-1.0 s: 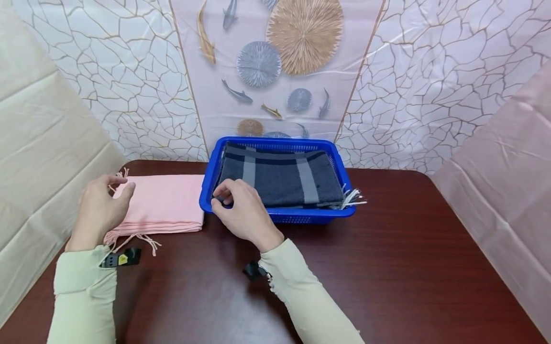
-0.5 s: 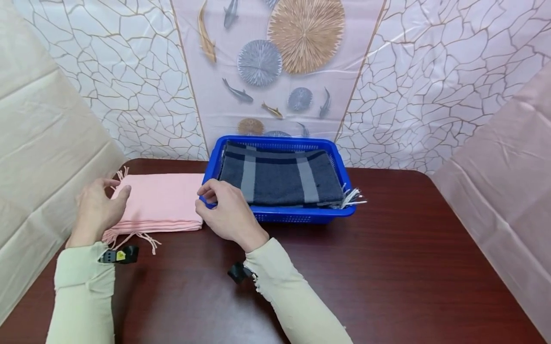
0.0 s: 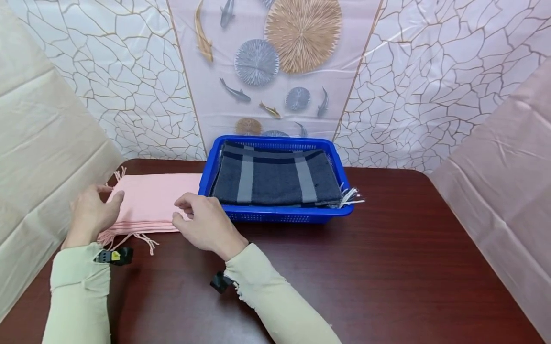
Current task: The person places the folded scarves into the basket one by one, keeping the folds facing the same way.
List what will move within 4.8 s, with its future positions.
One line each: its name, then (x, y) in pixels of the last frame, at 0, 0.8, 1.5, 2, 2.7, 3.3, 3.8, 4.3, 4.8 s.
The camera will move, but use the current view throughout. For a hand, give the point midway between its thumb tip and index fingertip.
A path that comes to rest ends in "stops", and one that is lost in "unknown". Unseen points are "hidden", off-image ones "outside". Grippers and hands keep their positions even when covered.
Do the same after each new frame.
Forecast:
folded pink scarf: (156, 201) (156, 201) (156, 201) (156, 200) (156, 199) (151, 198) (147, 199) (143, 197) (140, 194)
left hand: (124, 190) (123, 203) (117, 207) (120, 211) (122, 209) (118, 206) (114, 200) (109, 196) (106, 192)
right hand: (181, 208) (178, 217) (186, 217) (193, 211) (193, 210) (186, 212) (177, 209) (174, 207) (173, 203)

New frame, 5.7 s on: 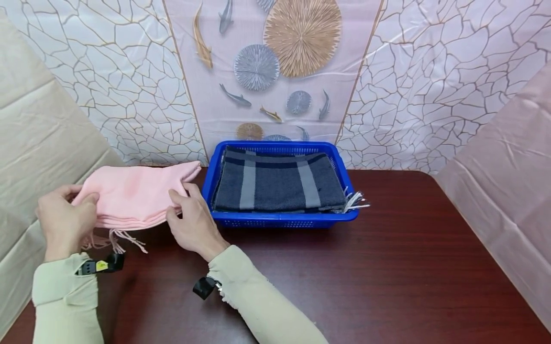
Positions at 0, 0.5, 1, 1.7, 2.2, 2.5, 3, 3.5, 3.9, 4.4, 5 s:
folded pink scarf: (135, 194) (143, 188) (149, 182) (166, 179) (182, 178) (197, 176) (215, 172) (238, 165) (258, 160) (273, 162) (273, 168)
left hand: (102, 190) (108, 182) (115, 177) (133, 172) (151, 170) (164, 168) (184, 163) (206, 154) (227, 151) (242, 154) (243, 162)
right hand: (176, 197) (188, 184) (196, 179) (213, 179) (229, 179) (241, 177) (260, 172) (280, 164) (301, 159) (315, 160) (313, 166)

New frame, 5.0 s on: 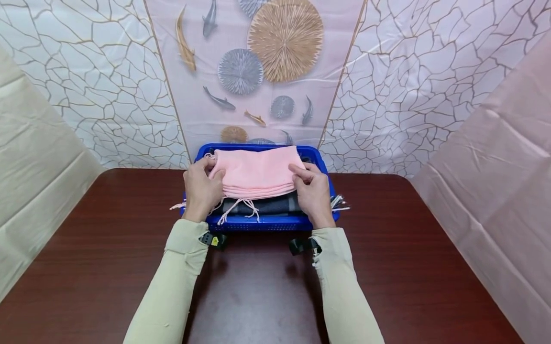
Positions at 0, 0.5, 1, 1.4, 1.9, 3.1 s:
left hand: (227, 165) (222, 173) (225, 177) (224, 180) (223, 176) (222, 180)
right hand: (297, 169) (301, 182) (299, 191) (297, 197) (299, 192) (300, 198)

